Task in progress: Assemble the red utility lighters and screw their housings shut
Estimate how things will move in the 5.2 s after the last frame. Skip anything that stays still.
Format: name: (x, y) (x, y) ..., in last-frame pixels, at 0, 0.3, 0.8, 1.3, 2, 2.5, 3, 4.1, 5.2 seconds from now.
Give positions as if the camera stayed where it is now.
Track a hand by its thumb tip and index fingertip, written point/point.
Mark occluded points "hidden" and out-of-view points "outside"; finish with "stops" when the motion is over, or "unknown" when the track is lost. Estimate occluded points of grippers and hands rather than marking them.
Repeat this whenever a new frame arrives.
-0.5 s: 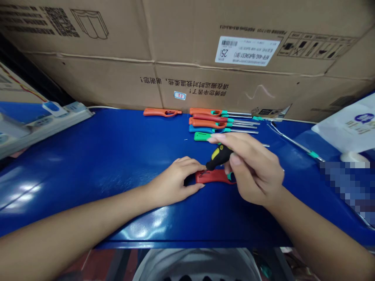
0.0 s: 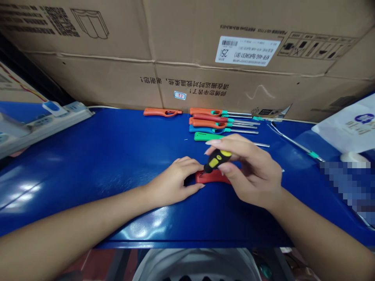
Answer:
black and yellow screwdriver: (216, 160) (218, 154) (218, 158) (218, 160) (217, 163) (239, 150) (278, 128) hidden (290, 146)
red utility lighter: (219, 177) (217, 177) (219, 177) (219, 178) (218, 178) (225, 176) (226, 174) (218, 109) (223, 111)
left hand: (203, 185)/(209, 174) (205, 185)/(209, 174) (205, 186)/(209, 175) (206, 185)/(210, 175) (206, 185)/(208, 178) (206, 186)/(210, 174) (200, 181)/(210, 167) (193, 117)/(195, 110) (202, 117)/(207, 110)
right hand: (219, 164)/(210, 142) (226, 159)/(214, 133) (219, 165)/(212, 140) (221, 167)/(210, 145) (218, 170)/(208, 148) (223, 155)/(232, 134) (268, 123)/(281, 125) (265, 131)/(263, 130) (241, 140)/(241, 140)

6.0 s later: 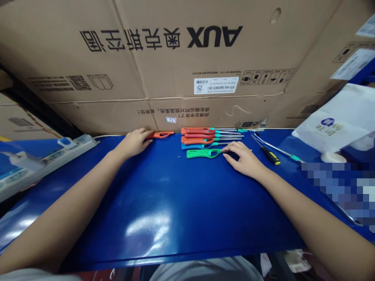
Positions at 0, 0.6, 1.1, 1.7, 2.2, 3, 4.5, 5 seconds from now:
orange-red lighter housing base half: (156, 136) (146, 161) (197, 209) (211, 184) (208, 182) (211, 180) (210, 187) (210, 186)
orange-red lighter housing cover half: (156, 134) (146, 159) (197, 206) (211, 181) (208, 180) (209, 173) (209, 170) (207, 171)
left hand: (152, 140)/(154, 134) (142, 165)/(142, 161) (180, 209)/(192, 204) (202, 190)/(208, 179) (199, 188)/(203, 176) (195, 183)/(202, 175) (192, 189)/(209, 181) (197, 185)/(206, 180)
right hand: (225, 154)/(222, 154) (222, 159)/(219, 158) (216, 168)/(212, 170) (217, 188)/(213, 176) (218, 187)/(215, 178) (224, 186)/(230, 186) (223, 175)/(222, 178) (220, 179)/(218, 178)

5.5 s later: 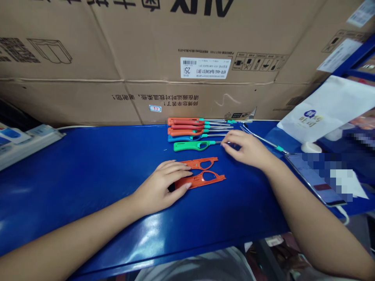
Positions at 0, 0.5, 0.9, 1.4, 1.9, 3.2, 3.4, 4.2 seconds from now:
orange-red lighter housing base half: (198, 181) (198, 181) (198, 181) (193, 179) (188, 181) stops
metal nozzle tube with wired igniter: (266, 141) (263, 139) (266, 131) (257, 125) (214, 154) (220, 171) (219, 171) (215, 171)
left hand: (189, 185)/(194, 176) (188, 188)/(195, 177) (188, 188)/(192, 177) (184, 186)/(189, 176) (177, 179)/(180, 171) (179, 180)/(189, 178) (178, 178)/(185, 173) (178, 180)/(185, 176)
right hand: (225, 145)/(222, 147) (259, 140)/(260, 138) (260, 132)/(261, 131) (253, 126)/(255, 124) (213, 157)/(212, 156) (212, 174)/(219, 175) (211, 175)/(217, 176) (217, 174)/(214, 175)

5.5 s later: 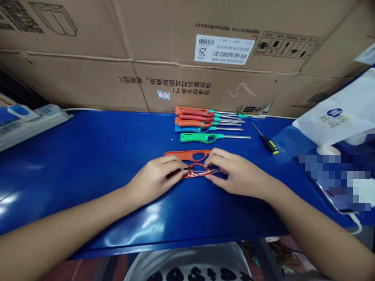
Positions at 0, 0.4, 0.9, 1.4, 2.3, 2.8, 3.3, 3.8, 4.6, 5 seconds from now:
right hand: (210, 175)/(206, 171) (205, 176)/(205, 176) (205, 176)/(206, 176) (205, 176)/(205, 175) (204, 177)/(206, 178) (205, 170)/(204, 172) (205, 179)/(204, 178) (206, 177)/(207, 179) (214, 170)/(214, 172) (213, 171)/(215, 175)

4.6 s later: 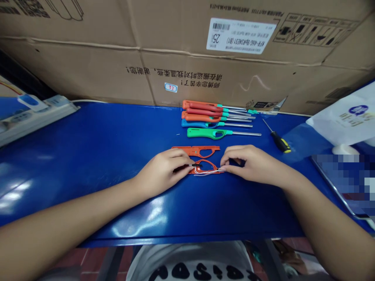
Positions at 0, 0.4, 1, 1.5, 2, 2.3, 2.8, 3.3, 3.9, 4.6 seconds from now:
metal nozzle tube with wired igniter: (224, 169) (223, 169) (217, 171) (214, 175) (210, 177) (211, 176) (222, 174) (218, 174) stops
left hand: (193, 168)/(195, 167) (193, 168)/(196, 168) (195, 171)/(200, 170) (195, 177)/(205, 161) (197, 178)/(205, 166) (197, 178)/(204, 168) (194, 175)/(202, 167) (192, 177)/(203, 173) (194, 178)/(204, 177) (194, 178)/(206, 176)
right hand: (222, 167)/(222, 169) (221, 168)/(222, 172) (206, 172)/(202, 168) (209, 171)/(200, 171) (209, 173)/(204, 173) (212, 172)/(205, 171) (219, 178)/(213, 177) (217, 179)/(211, 180) (214, 175)/(214, 177) (216, 172)/(216, 176)

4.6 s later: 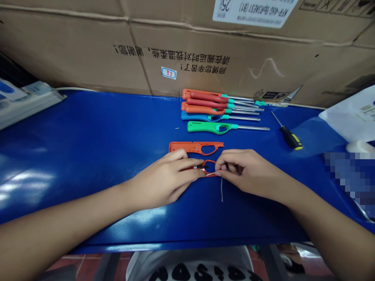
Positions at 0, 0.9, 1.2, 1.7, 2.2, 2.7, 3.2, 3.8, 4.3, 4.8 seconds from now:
metal nozzle tube with wired igniter: (223, 173) (225, 176) (226, 178) (230, 181) (253, 183) stops
small teal plastic trigger: (260, 103) (260, 103) (260, 103) (260, 103) (260, 103) (260, 103) (262, 96) (227, 148) (226, 151) (215, 166)
right hand: (219, 171)/(219, 175) (220, 174)/(222, 179) (220, 176)/(222, 181) (220, 175)/(219, 179) (236, 134)/(244, 145) (260, 105)/(260, 100) (255, 99)/(255, 101) (228, 147)/(230, 148) (233, 156)/(234, 157) (227, 168)/(223, 172)

